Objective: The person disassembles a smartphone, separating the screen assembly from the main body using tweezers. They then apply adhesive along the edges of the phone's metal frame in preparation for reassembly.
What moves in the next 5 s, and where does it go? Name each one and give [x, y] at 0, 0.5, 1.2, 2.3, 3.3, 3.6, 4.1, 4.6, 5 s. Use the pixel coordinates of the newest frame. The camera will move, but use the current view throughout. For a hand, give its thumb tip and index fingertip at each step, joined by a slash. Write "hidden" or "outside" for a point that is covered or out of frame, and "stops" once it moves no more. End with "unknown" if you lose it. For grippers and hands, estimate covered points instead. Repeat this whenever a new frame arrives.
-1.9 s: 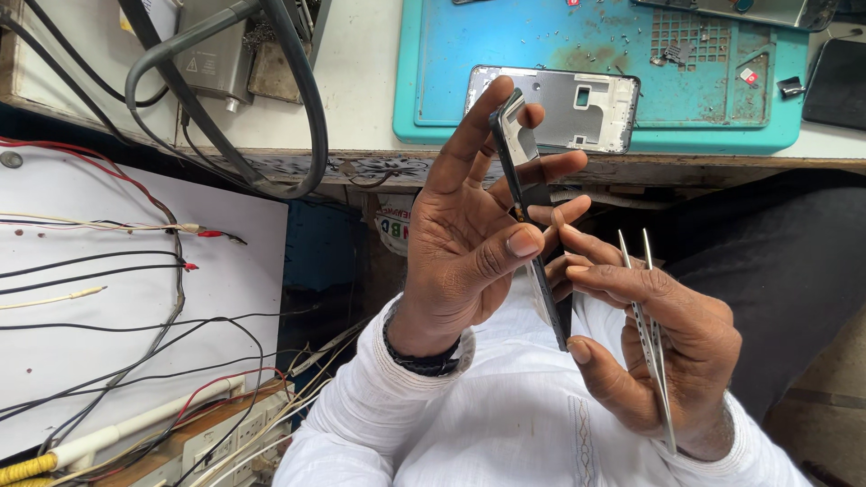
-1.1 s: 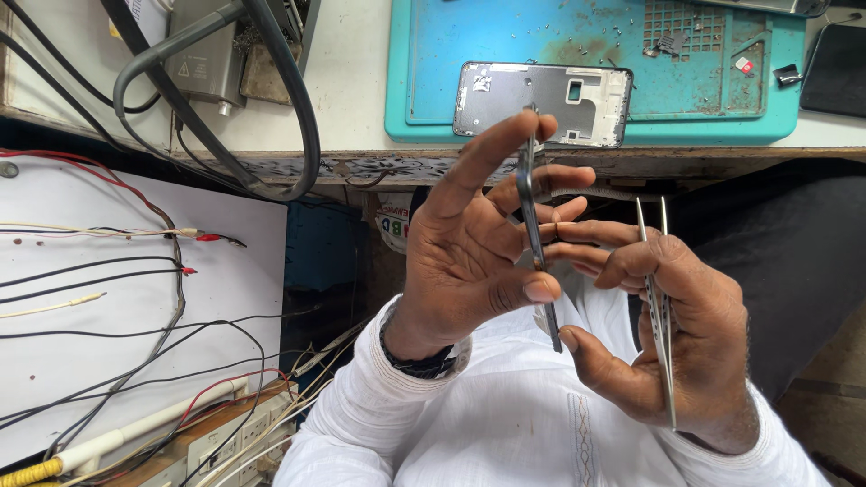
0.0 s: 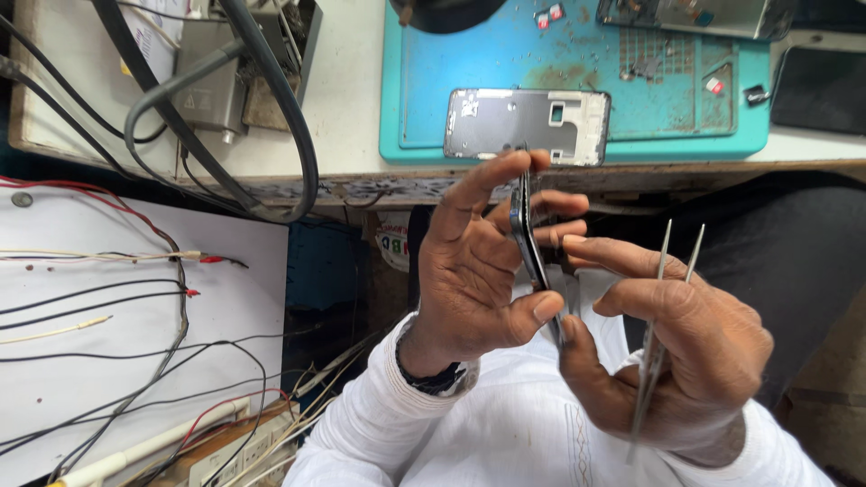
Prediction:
metal tweezers: [655, 341] [667, 305] [678, 392] [680, 307] [699, 305] [699, 307] [708, 317] [687, 272] [637, 334]
phone main body with black frame and orange flex cables: [536, 250] [559, 349] [564, 391] [590, 350] [612, 354] [616, 356] [621, 361] [594, 346] [570, 270]
screen panel with silver back and orange ribbon: [528, 250] [566, 351] hidden hidden hidden hidden hidden hidden hidden
left hand: [551, 302]/[511, 163] [558, 357]/[573, 254] [554, 436]/[579, 349] [602, 411]/[575, 276] [602, 411]/[593, 367] [618, 416]/[603, 389] [606, 422]/[597, 386] [543, 273]/[628, 319] [501, 237]/[591, 240]
right hand: [560, 296]/[597, 287] [580, 301]/[583, 263] [593, 383]/[592, 356] [640, 355]/[632, 299] [680, 336]/[667, 302] [679, 343]/[664, 302] [691, 367]/[670, 319] [654, 302]/[642, 260] [566, 316]/[594, 294]

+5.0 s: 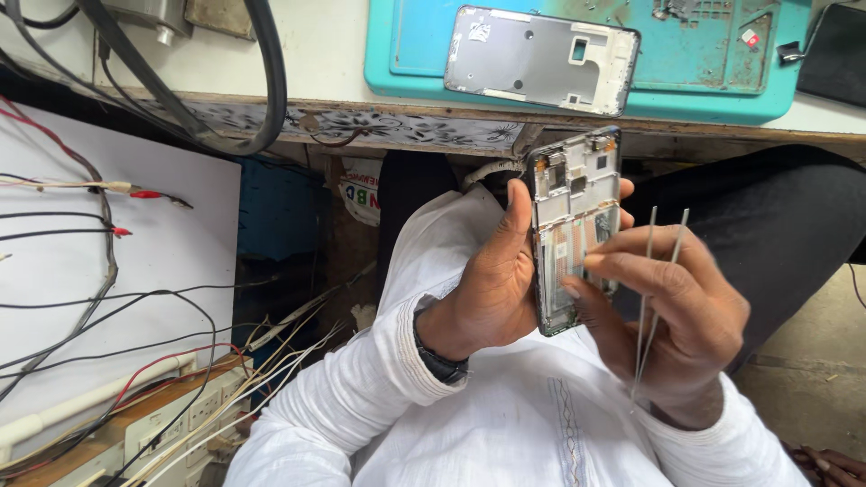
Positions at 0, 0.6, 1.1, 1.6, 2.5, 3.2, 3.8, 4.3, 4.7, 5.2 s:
metal tweezers: [651, 306] [638, 292] [630, 317] [636, 291] [630, 311] [660, 292] [628, 289] [632, 335] [633, 301] [635, 307]
phone main body with black frame and orange flex cables: [576, 230] [556, 208] [548, 227] [539, 225] [552, 232] [555, 262] [537, 275] [532, 237] [537, 236] [546, 232]
left hand: [503, 186]/[602, 199] [497, 272]/[573, 165] [515, 302]/[546, 160] [481, 306]/[548, 165] [522, 306]/[561, 160] [511, 184]/[604, 245] [513, 167]/[586, 288] [515, 148]/[595, 220] [501, 150]/[604, 213] [509, 172]/[604, 198]
right hand: [570, 281]/[608, 258] [547, 273]/[602, 262] [541, 275]/[602, 295] [535, 283]/[600, 283] [538, 276]/[606, 296] [561, 275]/[612, 279] [550, 265]/[588, 275] [558, 282]/[598, 310] [527, 307]/[559, 261] [554, 301]/[605, 298]

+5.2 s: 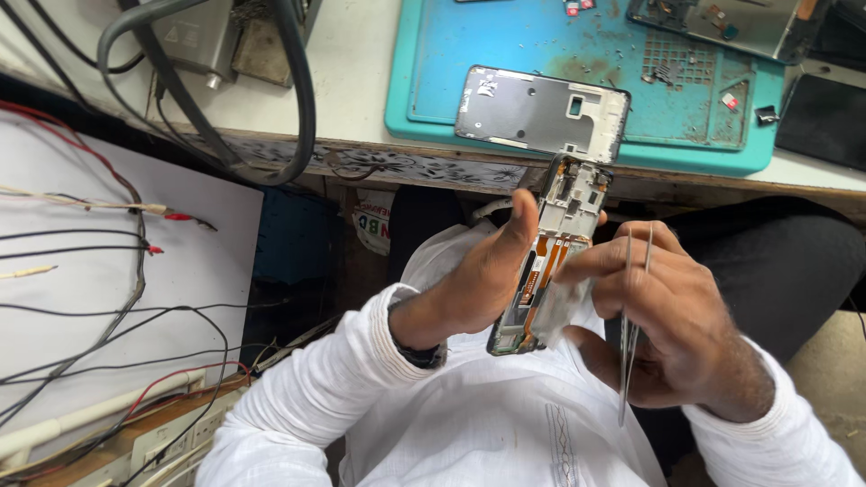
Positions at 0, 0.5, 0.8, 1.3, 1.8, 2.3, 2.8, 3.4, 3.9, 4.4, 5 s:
metal tweezers: [631, 325] [646, 298] [642, 338] [630, 369] [640, 322] [620, 301] [632, 315] [647, 324] [658, 329] [664, 326] [675, 330]
phone main body with black frame and orange flex cables: [551, 254] [578, 251] [558, 233] [546, 221] [543, 209] [543, 216] [532, 215] [544, 220] [564, 223] [572, 229] [571, 244]
screen panel with silver back and orange ribbon: hidden hidden hidden hidden hidden [512, 193] [493, 188] [483, 188] [490, 184] [445, 163] [399, 141]
left hand: [516, 198]/[606, 225] [534, 236]/[604, 197] [504, 198]/[586, 185] [488, 190]/[573, 158] [496, 225]/[554, 156] [512, 265]/[541, 150] [484, 262]/[539, 179] [464, 241]/[525, 155] [465, 232]/[504, 122] [407, 210]/[467, 106] [355, 183]/[411, 73]
right hand: [557, 318]/[602, 315] [576, 258]/[629, 276] [566, 295]/[622, 320] [562, 332]/[611, 348] [527, 343]/[628, 295] [532, 321]/[609, 277] [536, 319]/[620, 290] [554, 325]/[637, 297] [580, 330]/[650, 304] [595, 339]/[649, 302] [609, 344]/[659, 312]

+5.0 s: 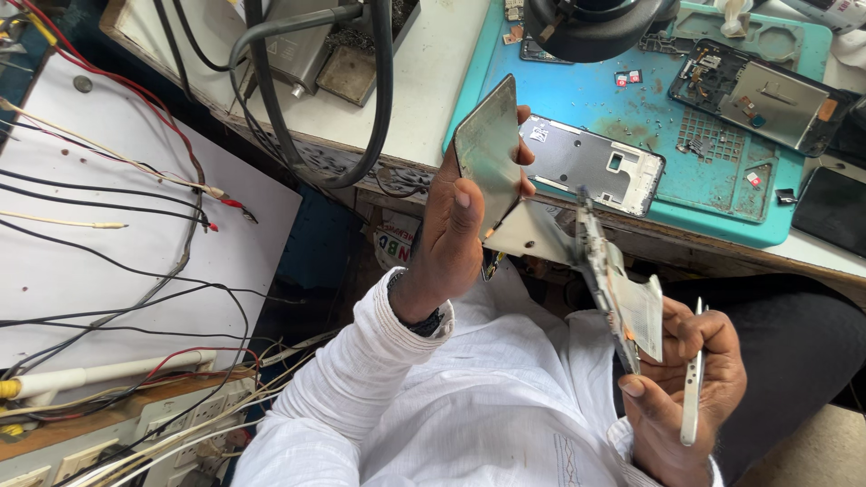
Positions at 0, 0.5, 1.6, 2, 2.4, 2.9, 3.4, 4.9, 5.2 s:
metal tweezers: [694, 373] [739, 389] [627, 325] [601, 319] [590, 320] [606, 326] [597, 333] [723, 186] outside
phone main body with black frame and orange flex cables: [608, 284] [704, 280] [575, 258] [546, 276] [532, 280] [524, 265] [519, 251] [465, 224] [466, 223]
screen panel with silver back and orange ribbon: [491, 169] [471, 166] [467, 242] [464, 258] [456, 260] [444, 250] [450, 273] [395, 260] [397, 261]
grey and silver phone frame with white sticker: [590, 164] [590, 164] [590, 164] [590, 164] [590, 164] [590, 164] [590, 164] [621, 158] [804, 163]
left hand: [459, 193]/[505, 119] [431, 165]/[503, 121] [409, 214]/[503, 181] [422, 252]/[490, 207] [414, 250]/[479, 212] [402, 232]/[470, 199] [410, 250]/[477, 223] [339, 232]/[413, 196] [342, 229]/[419, 194]
right hand: [633, 377]/[680, 358] [716, 385]/[677, 297] [626, 316]/[558, 286] [589, 313]/[531, 303] [575, 315]/[522, 302] [577, 310]/[535, 293] [561, 309]/[550, 312] [650, 217]/[707, 176] outside/[840, 179]

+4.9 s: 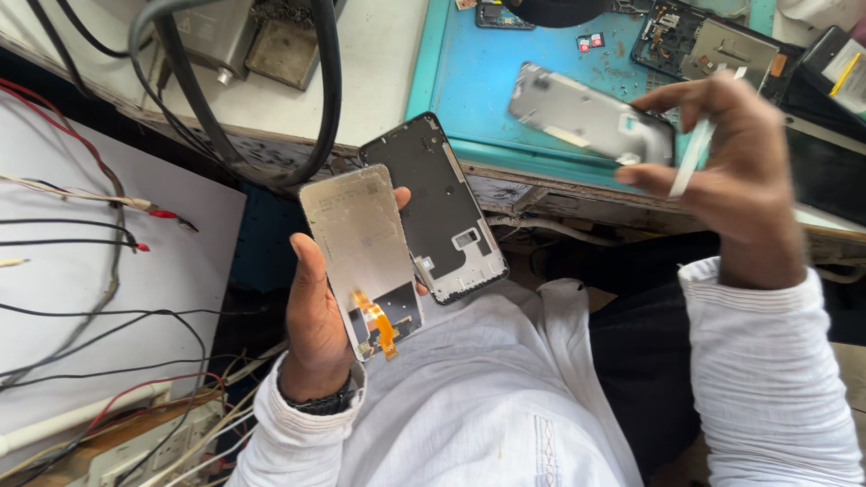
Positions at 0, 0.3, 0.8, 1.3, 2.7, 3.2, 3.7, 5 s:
metal tweezers: [698, 138] outside hidden hidden [702, 215] [529, 128] [698, 375] hidden
phone main body with black frame and orange flex cables: [436, 210] [436, 208] [484, 197] [485, 198] [397, 202] [411, 226] [613, 276] hidden
screen panel with silver back and orange ribbon: [363, 260] [365, 260] [405, 238] [405, 240] [318, 270] [337, 288] [534, 304] [606, 290]
grey and silver phone frame with white sticker: [593, 119] [781, 106] outside outside [613, 148] [472, 89] [500, 96] [500, 96]
left hand: [292, 238]/[373, 184] [296, 234]/[379, 181] [357, 202]/[406, 162] [353, 206]/[406, 163] [220, 251]/[324, 179] [250, 269]/[346, 200] [487, 260]/[565, 232] [555, 226]/[652, 254]
right hand: [627, 178]/[680, 129] [854, 152]/[810, 119] outside outside [622, 210]/[679, 176] [468, 147]/[523, 107] [648, 341]/[651, 298] outside

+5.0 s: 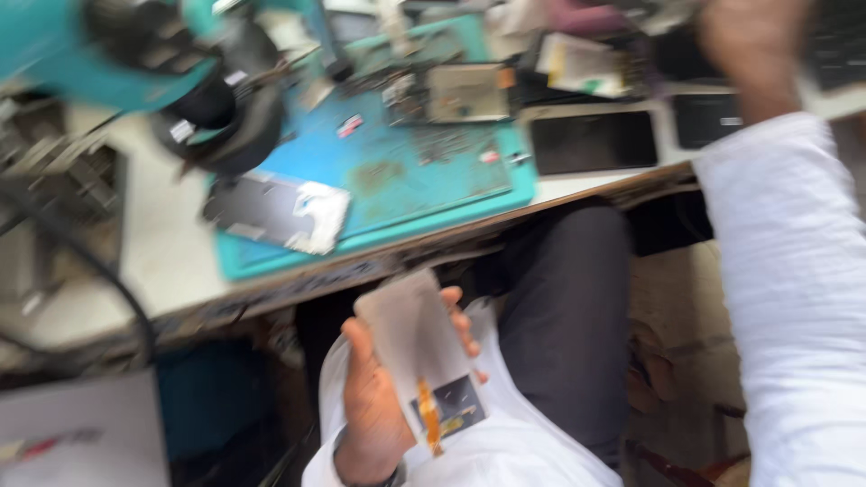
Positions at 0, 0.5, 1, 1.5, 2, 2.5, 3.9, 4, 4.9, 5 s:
metal tweezers: hidden [501, 382] [526, 370] [532, 383] [511, 360] [514, 364] [539, 350] [542, 341] [558, 325] [551, 313]
screen panel with silver back and orange ribbon: [421, 354] [391, 353] [419, 341] [435, 348] [357, 301] [367, 299] [404, 330] [415, 336] [468, 393] [470, 395]
left hand: [345, 327]/[451, 298] [300, 361]/[373, 292] [360, 361]/[344, 292] [304, 314]/[332, 320] [312, 305]/[371, 265] [288, 306]/[367, 261] [329, 332]/[405, 287] [346, 337]/[422, 290] [412, 441]/[506, 377] [407, 446]/[505, 379]
right hand: [721, 16]/[722, 8] [454, 365]/[436, 350] [476, 350]/[454, 347] [481, 363]/[462, 364] [473, 343]/[442, 310] [460, 354]/[463, 339] [476, 362]/[486, 317] [476, 352]/[487, 310] [478, 331]/[507, 321] [464, 332]/[506, 314]

